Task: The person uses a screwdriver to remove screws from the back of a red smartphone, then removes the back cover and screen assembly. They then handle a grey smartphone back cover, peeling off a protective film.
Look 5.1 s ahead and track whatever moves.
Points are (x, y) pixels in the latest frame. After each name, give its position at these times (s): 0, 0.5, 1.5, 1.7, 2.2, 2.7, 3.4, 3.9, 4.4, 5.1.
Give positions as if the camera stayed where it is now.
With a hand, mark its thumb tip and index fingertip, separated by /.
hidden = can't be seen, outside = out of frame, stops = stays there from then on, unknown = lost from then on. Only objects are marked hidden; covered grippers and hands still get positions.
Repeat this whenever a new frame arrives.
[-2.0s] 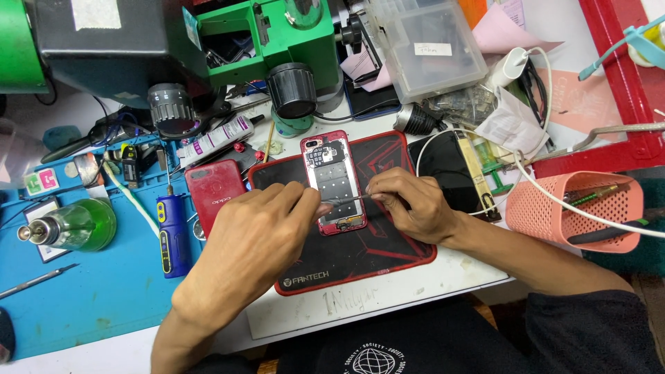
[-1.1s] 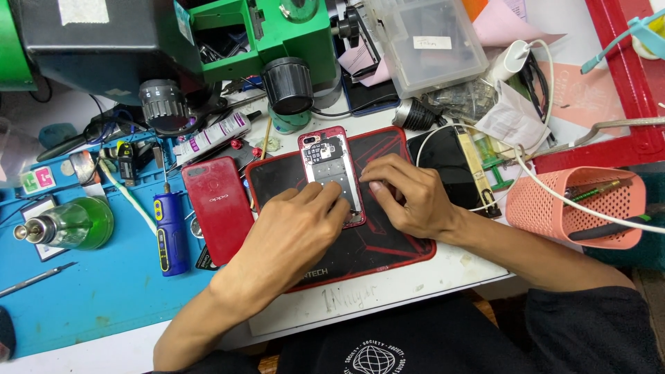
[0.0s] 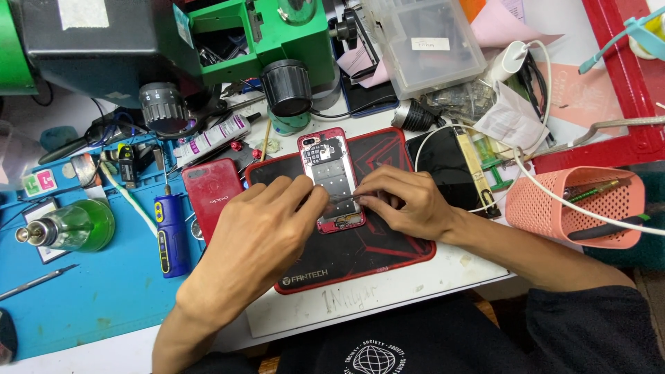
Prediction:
left hand: (298, 205)/(308, 212) (305, 203)/(306, 215) (315, 218)/(329, 225) (328, 218)/(339, 213) (332, 222)/(347, 223) (337, 226)/(355, 225) (344, 212)/(349, 213) (346, 212)/(356, 208) (348, 209)/(351, 214) (352, 217)/(360, 218)
right hand: (358, 201)/(358, 193) (357, 202)/(362, 197) (386, 184)/(363, 183) (384, 182)/(363, 181) (381, 182)/(363, 184) stops

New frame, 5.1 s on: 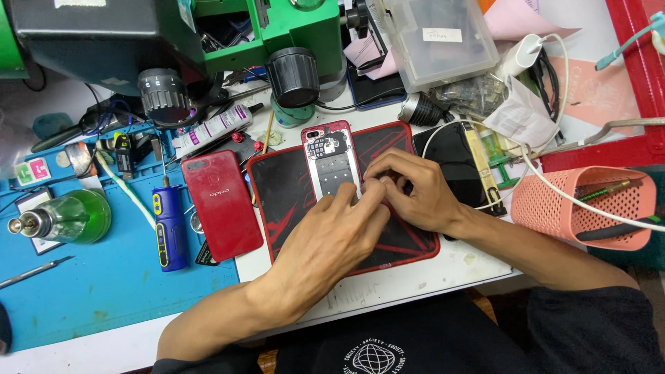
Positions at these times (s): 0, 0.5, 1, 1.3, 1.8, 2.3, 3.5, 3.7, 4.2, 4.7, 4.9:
silver precision screwdriver: hidden hidden hidden hidden hidden hidden hidden hidden (335, 202) (273, 195) (262, 187)
left hand: (356, 212)/(364, 213) (363, 212)/(371, 212) (362, 205)/(366, 206) (354, 206)/(364, 206) (357, 209)/(371, 208) (359, 203)/(364, 204) (339, 195)/(346, 196) (350, 203)/(355, 210) (337, 193)/(317, 190) (287, 195)/(269, 196) (279, 190)/(262, 197)
right hand: (381, 175)/(369, 184) (378, 177)/(367, 181) (380, 180)/(367, 183) (377, 176)/(369, 183) (381, 178)/(366, 183) (376, 181)/(367, 185) (383, 179)/(366, 182) (385, 179)/(369, 182) (358, 195)/(354, 189) (359, 183)/(352, 183) (360, 183)/(353, 179)

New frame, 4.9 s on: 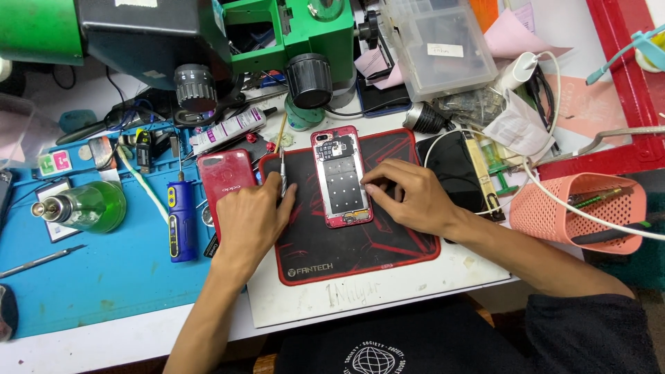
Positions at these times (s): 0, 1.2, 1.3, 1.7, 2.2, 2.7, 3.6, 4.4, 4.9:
red smartphone with exposed internals: (342, 177) (349, 174) (347, 183) (346, 187) (370, 186) (352, 196) (351, 201) stops
left hand: (291, 191)/(275, 197) (324, 194)/(316, 172) (323, 195)/(321, 181) (333, 204)/(330, 188) (355, 226)/(365, 189) (339, 208)/(338, 202) (328, 205)/(334, 201) (328, 200)/(333, 197) (325, 202)/(328, 201)
right hand: (369, 186)/(362, 181) (371, 182)/(365, 163) (369, 186)/(364, 173) (372, 176)/(360, 170) (381, 168)/(344, 173) (371, 181)/(362, 165) (371, 187)/(360, 164) (375, 172)/(373, 167) (379, 170)/(370, 166)

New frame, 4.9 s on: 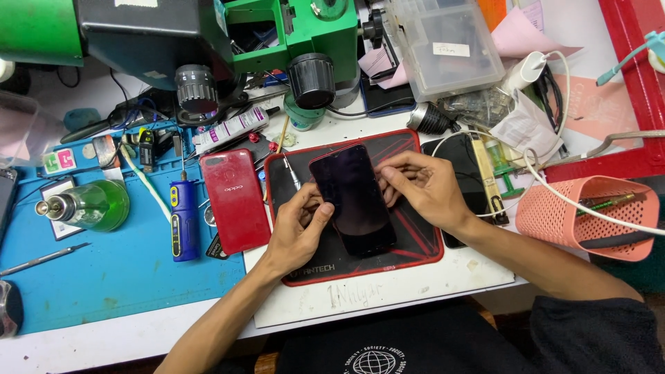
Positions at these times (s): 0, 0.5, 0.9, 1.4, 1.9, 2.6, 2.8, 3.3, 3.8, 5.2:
red smartphone with exposed internals: (352, 199) (347, 195) (357, 205) (343, 193) (341, 192) (352, 204) (334, 185) (349, 197) (352, 201) (331, 185)
left hand: (329, 203)/(332, 202) (321, 197)/(328, 192) (335, 209)/(338, 206) (321, 196)/(325, 195) (314, 195)/(321, 190) (332, 202)/(335, 198) (308, 188)/(311, 184) (327, 201)/(329, 195) (334, 208)/(336, 202) (304, 190)/(308, 185)
right hand: (385, 171)/(376, 168) (379, 191)/(364, 191) (384, 181)/(381, 204) (378, 192)/(365, 189) (373, 192)/(359, 184) (381, 179)/(378, 201) (370, 204)/(353, 175) (378, 187)/(375, 199) (376, 180)/(385, 204) (368, 193)/(367, 202)

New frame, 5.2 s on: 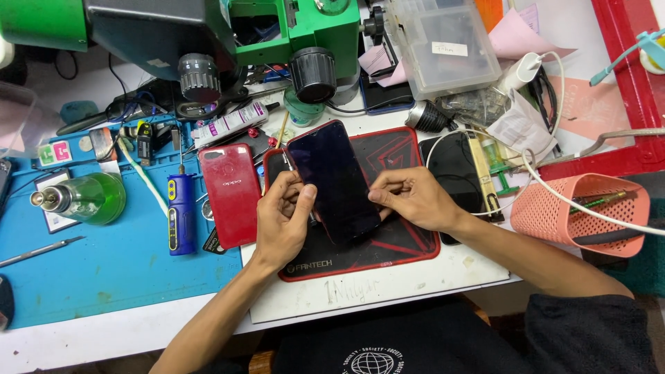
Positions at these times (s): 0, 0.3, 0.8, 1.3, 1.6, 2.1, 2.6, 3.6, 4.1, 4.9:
red smartphone with exposed internals: (335, 182) (332, 180) (324, 184) (365, 181) (361, 181) (341, 188) (329, 172) stops
red phone back cover with grey inside: (231, 196) (231, 196) (231, 196) (231, 196) (231, 196) (231, 196) (216, 156) (317, 194) (320, 206) (323, 195)
left hand: (305, 188)/(309, 183) (303, 187)/(307, 182) (312, 190)/(307, 177) (329, 194)/(336, 182) (317, 187)/(316, 186) (333, 200)/(322, 207) (278, 169)/(276, 176) (306, 177)/(293, 169) (236, 162)/(239, 154) (281, 173)/(293, 151)
right hand: (368, 192)/(367, 201) (371, 187)/(375, 208) (362, 224)/(348, 174) (365, 186)/(355, 175) (364, 194)/(372, 184) (363, 206)/(366, 174) (366, 203)/(377, 195) (363, 240)/(349, 181) (355, 205)/(340, 168) (358, 197)/(352, 196)

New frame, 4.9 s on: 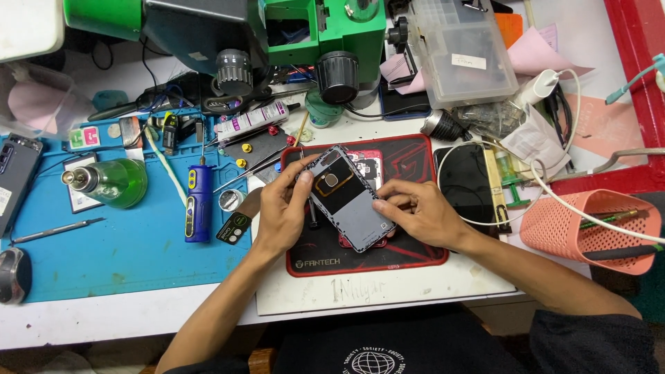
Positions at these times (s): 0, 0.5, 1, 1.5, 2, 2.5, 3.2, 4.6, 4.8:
red phone back cover with grey inside: (348, 198) (366, 202) (398, 234) (391, 250) (393, 252) (394, 241) (398, 233) (401, 235) (397, 245)
left hand: (310, 174)/(322, 154) (322, 183)/(331, 187) (347, 205)/(351, 213) (351, 213)/(351, 219) (360, 213)/(350, 226) (350, 210)/(357, 215) (348, 211)/(360, 211) (354, 213)/(358, 219) (358, 211)/(353, 225)
right hand: (379, 203)/(373, 202) (376, 204)/(370, 196) (377, 199)/(367, 201) (373, 210)/(363, 215) (376, 217)/(361, 219) (376, 202)/(375, 217) (371, 194)/(367, 207) (373, 198)/(368, 208) (376, 209)/(371, 216)

